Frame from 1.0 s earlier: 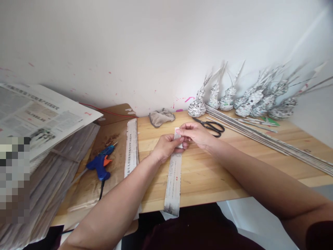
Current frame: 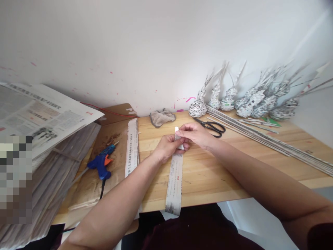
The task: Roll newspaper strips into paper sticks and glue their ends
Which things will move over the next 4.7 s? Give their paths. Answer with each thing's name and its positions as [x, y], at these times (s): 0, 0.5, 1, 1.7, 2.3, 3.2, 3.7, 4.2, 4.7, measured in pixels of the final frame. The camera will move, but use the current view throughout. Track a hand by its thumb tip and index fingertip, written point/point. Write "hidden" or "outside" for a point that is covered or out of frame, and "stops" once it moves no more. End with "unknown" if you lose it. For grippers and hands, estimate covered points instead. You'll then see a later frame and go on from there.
left hand: [188, 138]/[189, 142] [185, 135]/[186, 137] [172, 125]/[174, 126] [177, 129]/[178, 131] [185, 138]/[185, 139] [190, 146]/[188, 142] [186, 138]/[186, 135] [187, 137]/[187, 141] [187, 138]/[188, 141]

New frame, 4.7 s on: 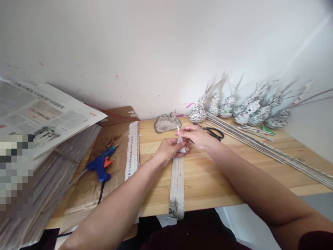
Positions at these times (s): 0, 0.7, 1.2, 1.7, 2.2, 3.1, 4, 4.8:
newspaper strip rolled into a stick: [178, 170] [178, 171] [177, 170] [178, 171] [177, 170] [174, 170] [172, 169] [166, 167]

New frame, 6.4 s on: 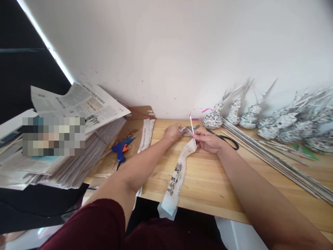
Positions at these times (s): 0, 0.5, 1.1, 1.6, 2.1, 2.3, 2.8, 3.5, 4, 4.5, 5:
grey cloth rag: [186, 131] [185, 134] [184, 133] [179, 137] [185, 136] [184, 131] [187, 118] stops
left hand: [187, 130]/[181, 130] [187, 119]/[185, 132] [187, 135]/[183, 121] [169, 147]/[173, 136] [184, 131]/[182, 135] [185, 120]/[181, 127] [175, 118]/[177, 116] [164, 112]/[176, 124] [174, 130]/[178, 132] [184, 135]/[186, 137] [186, 138]/[190, 140]
right hand: [194, 136]/[195, 137] [194, 136]/[195, 137] [192, 135]/[191, 135] [193, 135]/[191, 136] [196, 135]/[193, 136] [196, 136]/[195, 136] [195, 136]/[195, 136] [193, 137]/[193, 136] [193, 137]/[193, 136] [183, 139]/[186, 139] [182, 139]/[185, 140]

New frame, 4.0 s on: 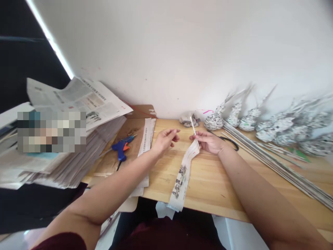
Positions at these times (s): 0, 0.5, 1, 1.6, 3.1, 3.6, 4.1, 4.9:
newspaper strip rolled into a stick: [187, 158] [180, 159] [180, 160] [175, 159] [176, 156] [177, 155] [180, 159] [182, 162]
grey cloth rag: [189, 119] [189, 119] [189, 119] [189, 119] [179, 129] [176, 116] [178, 119] [178, 119]
left hand: [177, 130]/[180, 132] [187, 135]/[188, 137] [189, 138]/[192, 140] [191, 148]/[191, 147] [188, 139]/[187, 139] [189, 142]/[189, 142] [193, 147]/[191, 146] [196, 155]/[195, 154]
right hand: [195, 137]/[195, 137] [185, 139]/[188, 139] [185, 139]/[187, 140] [184, 140]/[189, 142] [181, 130]/[181, 132] [178, 115]/[182, 113] [194, 135]/[190, 132] [190, 139]/[188, 143]

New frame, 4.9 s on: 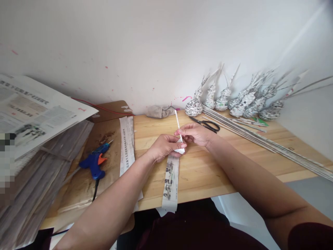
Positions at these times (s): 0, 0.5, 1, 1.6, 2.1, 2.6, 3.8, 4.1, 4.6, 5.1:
left hand: [187, 146]/[185, 145] [187, 144]/[186, 145] [188, 146]/[187, 147] [189, 146]/[187, 148] [188, 147]/[187, 148] [188, 147]/[187, 149] stops
right hand: [178, 131]/[176, 135] [179, 132]/[175, 135] [177, 134]/[177, 137] [177, 133]/[179, 136] [178, 132]/[177, 136] [176, 135]/[182, 137] [177, 133]/[176, 138] [176, 133]/[182, 134] [176, 133]/[177, 138] [178, 134]/[175, 138]

